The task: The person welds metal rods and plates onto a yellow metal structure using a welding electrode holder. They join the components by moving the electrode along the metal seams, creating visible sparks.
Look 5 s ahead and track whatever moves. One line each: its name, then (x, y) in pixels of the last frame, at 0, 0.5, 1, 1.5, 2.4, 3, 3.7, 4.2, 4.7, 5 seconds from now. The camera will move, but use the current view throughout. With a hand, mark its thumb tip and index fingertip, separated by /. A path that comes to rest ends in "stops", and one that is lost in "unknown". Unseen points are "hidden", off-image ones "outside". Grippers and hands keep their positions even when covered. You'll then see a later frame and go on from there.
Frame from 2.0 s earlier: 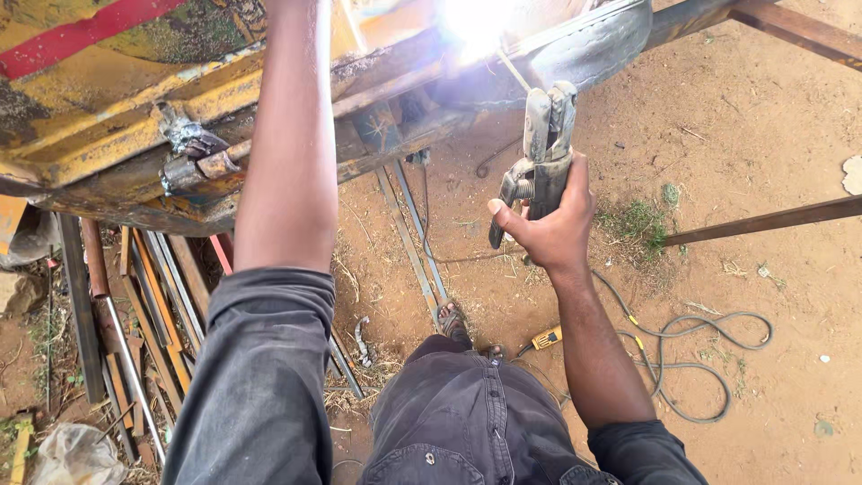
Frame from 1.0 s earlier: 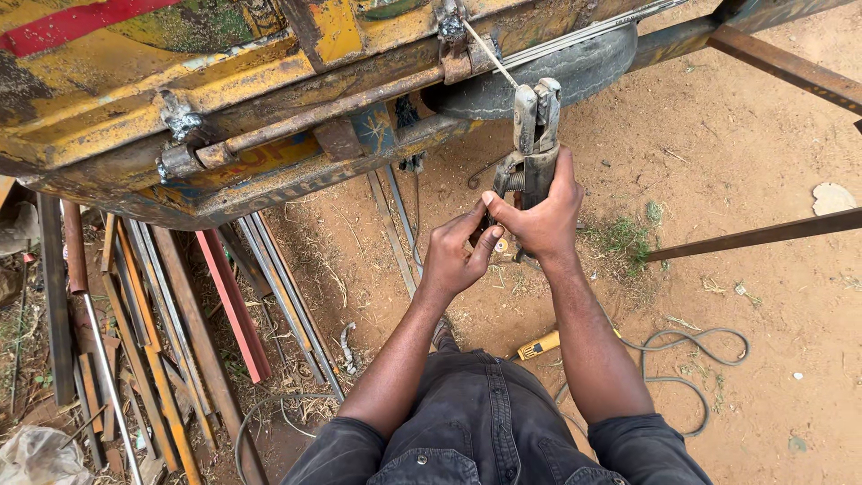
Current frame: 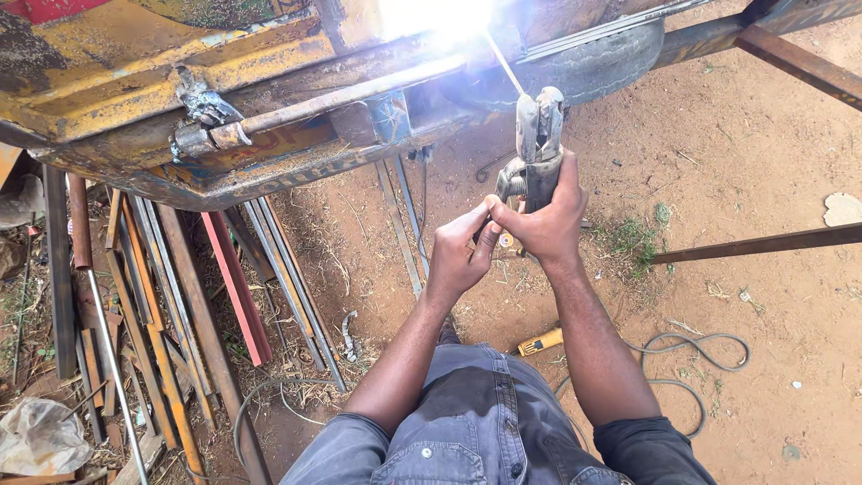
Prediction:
right hand: (493, 197)/(533, 159) (492, 194)/(535, 156) (492, 193)/(537, 155) (492, 193)/(535, 155) (494, 190)/(539, 150) (495, 186)/(541, 152) (497, 187)/(545, 142) (497, 187)/(540, 154) stops

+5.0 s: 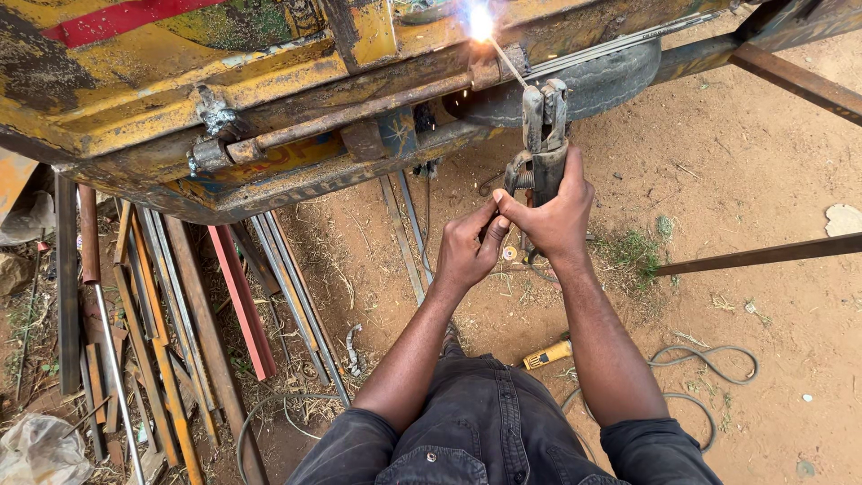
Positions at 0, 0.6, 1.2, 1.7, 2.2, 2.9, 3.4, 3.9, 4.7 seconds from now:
welding electrode holder with rod: (545, 152) (543, 156) (544, 157) (545, 154) (546, 153) (567, 159) (519, 149) (494, 150) (620, 168)
left hand: (508, 218)/(500, 192) (507, 220)/(501, 200) (507, 221)/(502, 200) (506, 220)/(502, 197) (508, 218)/(504, 196) (523, 222)/(514, 193) (499, 222)/(488, 195) (501, 232)/(494, 204) (437, 229)/(452, 228)
right hand: (499, 189)/(541, 156) (497, 193)/(539, 159) (497, 192)/(540, 158) (499, 189)/(541, 154) (499, 189)/(541, 156) (527, 185)/(557, 153) (484, 186)/(521, 144) (475, 188)/(520, 144) (619, 172)/(597, 157)

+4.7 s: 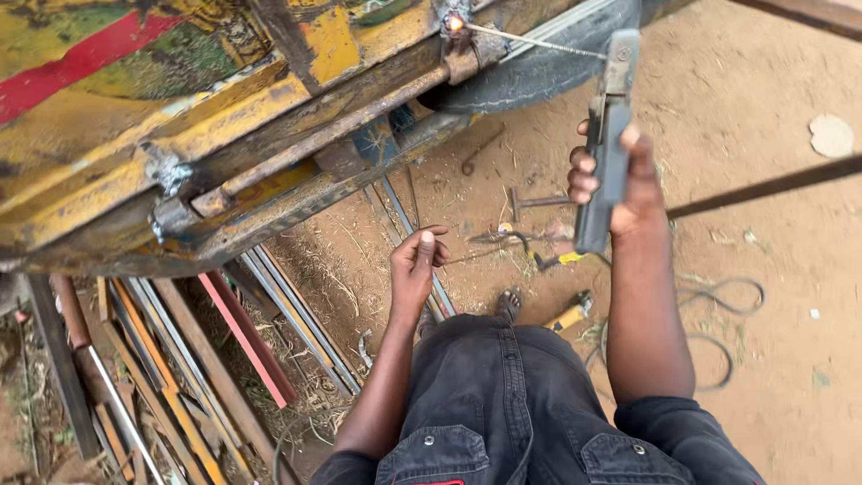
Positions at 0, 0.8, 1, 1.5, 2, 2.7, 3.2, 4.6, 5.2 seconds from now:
welding electrode holder with rod: (607, 140) (743, 96) (618, 154) (535, 150) (535, 150) (533, 146) (534, 150) (539, 140) (540, 139)
left hand: (429, 234)/(445, 229) (438, 244)/(447, 235) (503, 240)/(498, 217) (502, 215)/(492, 187) (497, 211)/(493, 190) (498, 206)/(492, 189) (500, 210)/(490, 181) (503, 204)/(492, 171) (505, 204)/(493, 171)
right hand: (608, 145)/(581, 131) (768, 104)/(726, 92) (585, 198)/(596, 150) (491, 195)/(529, 143) (489, 186)/(528, 148) (487, 184)/(524, 144) (490, 187)/(525, 144) (491, 179)/(531, 137) (493, 178)/(530, 134)

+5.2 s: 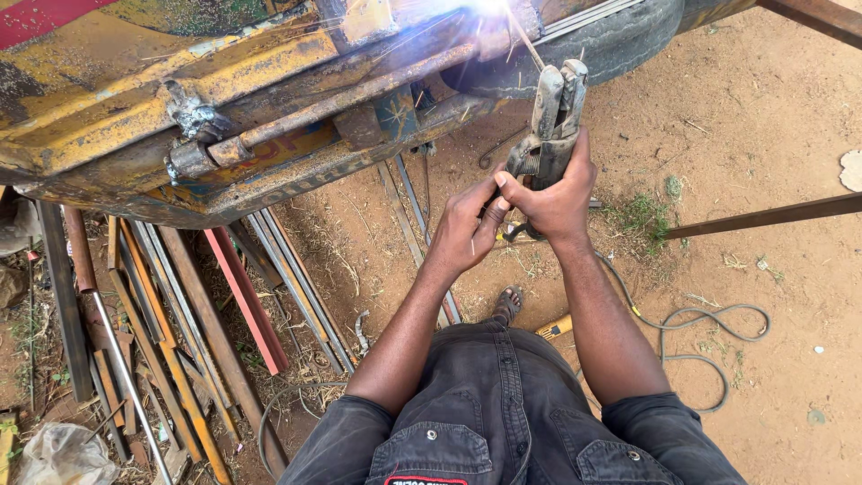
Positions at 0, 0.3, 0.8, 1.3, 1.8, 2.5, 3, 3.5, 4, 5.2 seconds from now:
welding electrode holder with rod: (555, 137) (555, 137) (553, 134) (553, 134) (553, 129) (554, 129) (553, 127) (554, 125) (554, 122) (555, 118)
right hand: (501, 171)/(546, 131) (502, 171)/(545, 128) (499, 169)/(545, 128) (500, 168)/(545, 129) (501, 165)/(546, 121) (501, 165)/(546, 121) (501, 164)/(546, 120) (503, 162)/(549, 117) (502, 159)/(546, 118) (502, 155)/(549, 108)

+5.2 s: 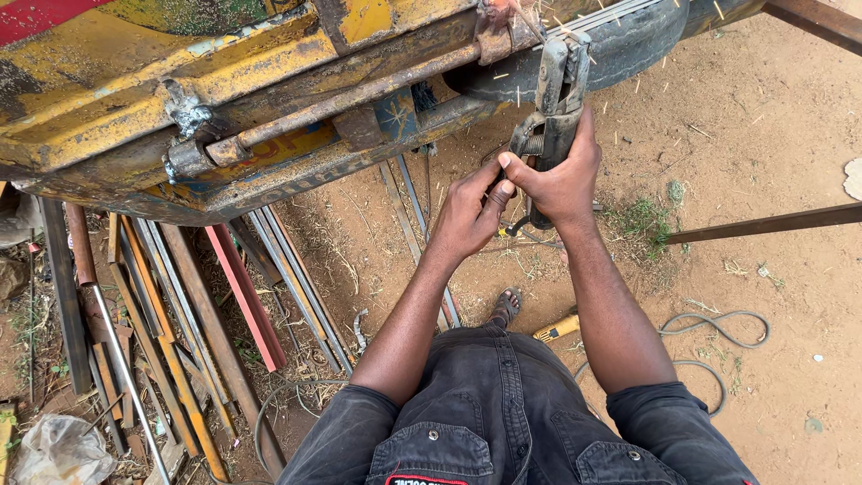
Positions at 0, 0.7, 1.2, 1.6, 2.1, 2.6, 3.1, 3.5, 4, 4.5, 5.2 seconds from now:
left hand: (514, 181)/(510, 155) (513, 185)/(511, 162) (513, 179)/(508, 148) (513, 180)/(507, 147) (514, 175)/(510, 145) (511, 175)/(508, 153) (510, 175)/(505, 142) (510, 171)/(507, 137) (513, 172)/(510, 152) stops

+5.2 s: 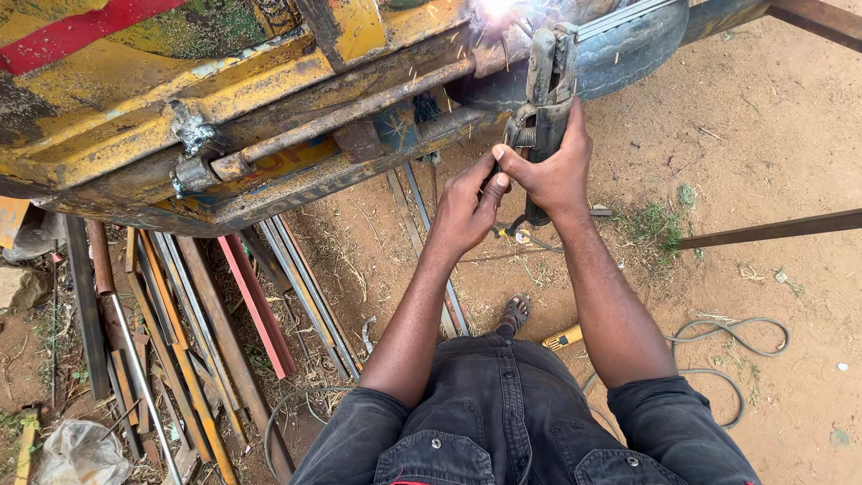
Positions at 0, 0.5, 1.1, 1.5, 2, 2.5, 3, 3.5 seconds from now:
welding electrode holder with rod: (548, 109) (546, 112) (545, 111) (547, 111) (545, 111) (541, 134) (544, 129) (545, 126)
left hand: (507, 174)/(505, 154) (506, 174)/(502, 151) (506, 174)/(504, 157) (502, 178)/(502, 151) (504, 172)/(501, 148) (500, 192)/(494, 169) (500, 183)/(499, 165) (502, 180)/(497, 150)
right hand: (499, 147)/(541, 101) (497, 147)/(538, 103) (496, 146)/(538, 103) (497, 148)/(540, 108) (495, 146)/(539, 98) (491, 167)/(534, 127) (494, 155)/(537, 125) (490, 154)/(538, 127)

